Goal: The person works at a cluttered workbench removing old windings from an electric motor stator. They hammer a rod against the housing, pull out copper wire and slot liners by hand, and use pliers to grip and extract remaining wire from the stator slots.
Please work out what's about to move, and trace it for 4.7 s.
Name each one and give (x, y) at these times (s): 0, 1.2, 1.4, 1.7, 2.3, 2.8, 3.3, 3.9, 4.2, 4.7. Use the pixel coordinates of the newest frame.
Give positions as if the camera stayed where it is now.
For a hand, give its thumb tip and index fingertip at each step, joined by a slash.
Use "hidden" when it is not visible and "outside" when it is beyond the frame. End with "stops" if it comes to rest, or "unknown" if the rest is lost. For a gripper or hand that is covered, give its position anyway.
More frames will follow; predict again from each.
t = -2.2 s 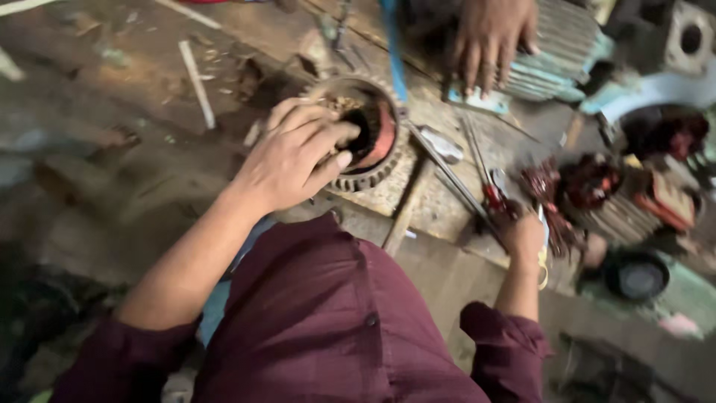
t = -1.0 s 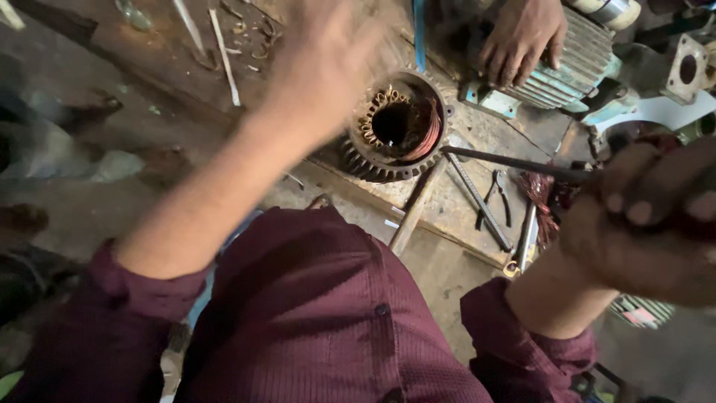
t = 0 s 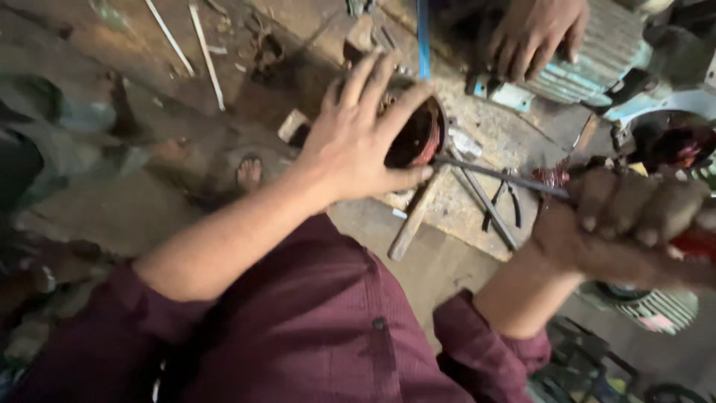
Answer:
finned motor stator housing: (405, 129) (346, 155) (335, 160) (369, 128) (381, 123) (381, 123) (407, 138) (373, 171) (358, 167) (340, 124)
red-handled screwdriver: (582, 199) (245, 9) outside (520, 93) (511, 183) (493, 167) stops
copper winding bundle: (428, 140) hidden hidden (390, 115) (396, 125) (396, 125) (422, 153) (361, 202) (339, 201) hidden
left hand: (424, 176)/(430, 80) (349, 127)/(343, 49) (328, 113)/(316, 32) (366, 132)/(352, 48) (314, 96)/(313, 86) (268, 32)/(296, 55) (365, 34)/(366, 55) (409, 83)/(390, 101) (423, 98)/(399, 116) (442, 110)/(440, 96)
right hand: outside/(682, 230) outside outside (461, 88)/(455, 25) (539, 214)/(549, 205) (499, 203)/(515, 195) (461, 190)/(482, 162) (418, 208)/(480, 157) (394, 229)/(457, 186) (287, 164)/(311, 114)

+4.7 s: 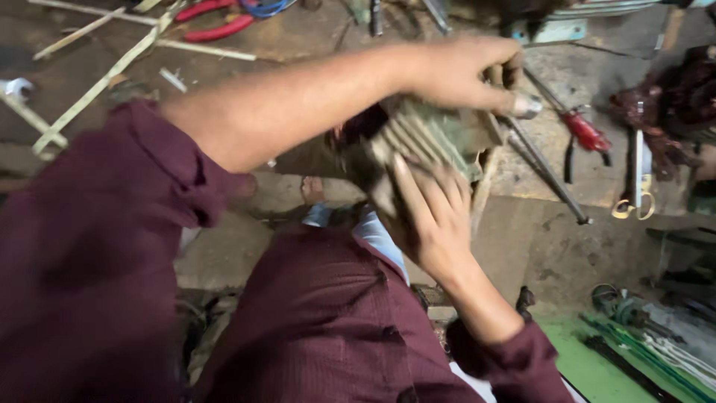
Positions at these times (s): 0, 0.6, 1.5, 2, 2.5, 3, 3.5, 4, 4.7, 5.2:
finned motor stator housing: (414, 146) (377, 134) (383, 140) (377, 132) (366, 118) (372, 112) (391, 137) stops
ribbed steel rod: (546, 170) (546, 170) (539, 174) (516, 210) (546, 205) (500, 187) (527, 177) (535, 207) (558, 167) (549, 167)
wooden-handled hammer: (488, 174) (488, 174) (488, 174) (488, 174) (488, 174) (488, 174) (488, 174) (488, 174) (488, 174) (515, 163)
left hand: (523, 100)/(512, 80) (390, 46)/(369, 44) (306, 111)/(277, 91) (302, 101)/(303, 103) (315, 93)/(320, 81) (316, 67)/(298, 55) (405, 147)/(401, 123) (464, 171)/(452, 168) (472, 145)/(464, 146) (472, 164)/(460, 149)
right hand: (380, 205)/(394, 159) (319, 193)/(297, 144) (576, 210)/(578, 207) (558, 244)/(555, 256) (585, 229)/(595, 226) (483, 183)/(492, 177) (485, 167)/(496, 157) (482, 192)/(494, 181) (494, 176)/(509, 155) (495, 186)/(533, 155)

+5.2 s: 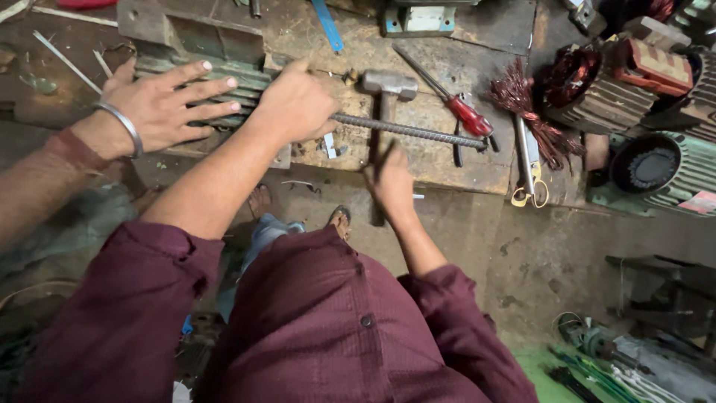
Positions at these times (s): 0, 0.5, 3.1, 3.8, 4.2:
ribbed steel rod: (403, 130) (402, 133) (364, 131) (353, 119) (350, 113)
wooden-handled hammer: (383, 134) (405, 210) (678, 333) (514, 249) (441, 212)
left hand: (332, 129)/(318, 114) (336, 133)/(323, 115) (304, 133)/(276, 106) (293, 121)/(276, 100) (291, 118)/(269, 97)
right hand: (366, 157)/(400, 127) (393, 208)/(390, 203) outside/(706, 299) unknown

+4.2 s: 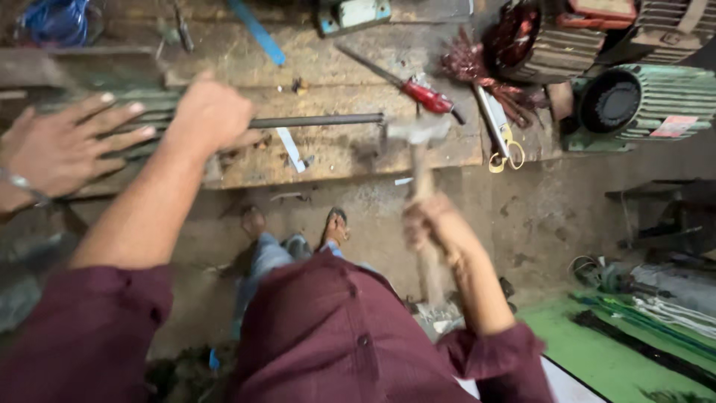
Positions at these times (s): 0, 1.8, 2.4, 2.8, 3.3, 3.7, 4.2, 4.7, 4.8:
ribbed steel rod: (313, 120) (301, 120) (287, 114) (289, 116) (278, 109) (278, 108) (265, 103) stops
wooden-handled hammer: (424, 196) (651, 229) (604, 269) (554, 201) (510, 251) (629, 238) (442, 214) (600, 222) (548, 182)
left hand: (255, 139)/(229, 123) (241, 140)/(218, 123) (231, 132)/(209, 118) (234, 133)/(216, 118) (215, 115)/(206, 112) (216, 114)/(207, 111) (213, 111)/(205, 107) (219, 117)/(209, 108) (218, 116)/(208, 108)
right hand: (449, 195)/(442, 197) (705, 178)/(696, 170) (583, 274)/(576, 270) (538, 157)/(540, 149) (499, 258)/(493, 256) (664, 172)/(656, 164) (441, 229)/(441, 229) (612, 155)/(603, 146) (529, 153)/(520, 146)

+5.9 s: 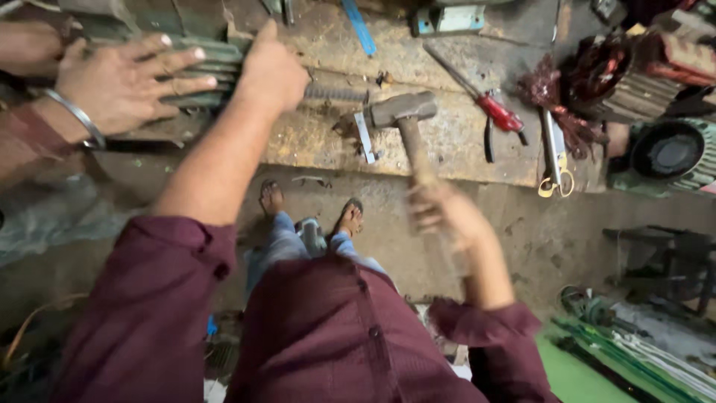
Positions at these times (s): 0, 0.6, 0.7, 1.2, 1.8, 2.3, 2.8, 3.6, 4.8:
finned motor stator housing: (173, 56) (173, 56) (173, 56) (173, 56) (173, 56) (173, 56) (173, 56) (191, 61) (160, 59)
ribbed steel rod: (333, 94) (335, 92) (336, 93) (324, 91) (326, 93) (317, 90) (306, 85) (268, 78) (268, 78)
wooden-handled hammer: (421, 168) (679, 333) (670, 253) (464, 190) (388, 201) (538, 218) (338, 161) (351, 139) (293, 133)
left hand: (300, 75)/(294, 79) (303, 97)/(291, 88) (302, 94)/(294, 87) (297, 79)/(293, 84) (296, 80)/(290, 84) (294, 78)/(287, 79) (293, 69)/(289, 68) (209, 94)/(213, 63) (197, 168)/(198, 151)
right hand: (419, 192)/(422, 191) (698, 288)/(699, 296) (698, 230)/(695, 236) (469, 209)/(464, 207) (429, 184)/(430, 178) (544, 254)/(538, 253) (362, 198)/(360, 196) (411, 167)/(408, 162) (380, 172)/(404, 172)

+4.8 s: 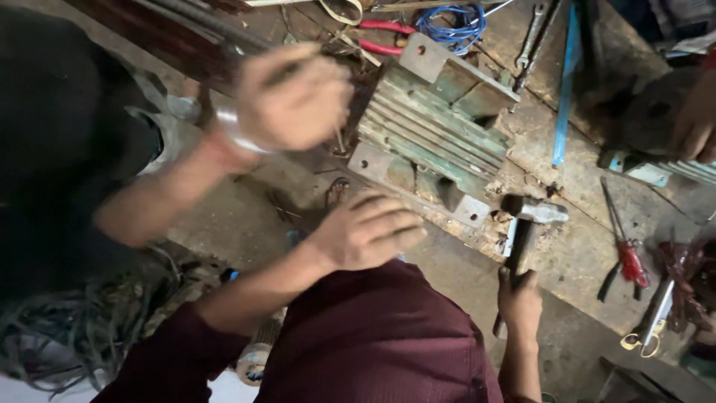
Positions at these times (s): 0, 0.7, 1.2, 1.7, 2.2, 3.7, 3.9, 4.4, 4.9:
finned motor stator housing: (434, 134) (429, 125) (405, 141) (466, 171) (497, 184) (530, 202) (526, 201) (513, 196) (500, 188)
wooden-handled hammer: (518, 255) (531, 254) (535, 247) (539, 250) (580, 272) (572, 292) stops
left hand: (410, 235)/(424, 227) (391, 92)/(345, 48) (408, 62)/(405, 28) (592, 160)/(561, 121) (605, 257)/(613, 235) (548, 211)/(552, 197) (533, 195)/(557, 183) (515, 193)/(541, 180) (360, 71)/(373, 29)
right hand: (501, 266)/(520, 276) (515, 267)/(535, 276) (514, 267)/(530, 277) (523, 266)/(538, 280) (559, 282)/(572, 290) (485, 320)/(487, 321) (473, 323)/(476, 325) (464, 338)/(466, 339) (499, 330)/(502, 332)

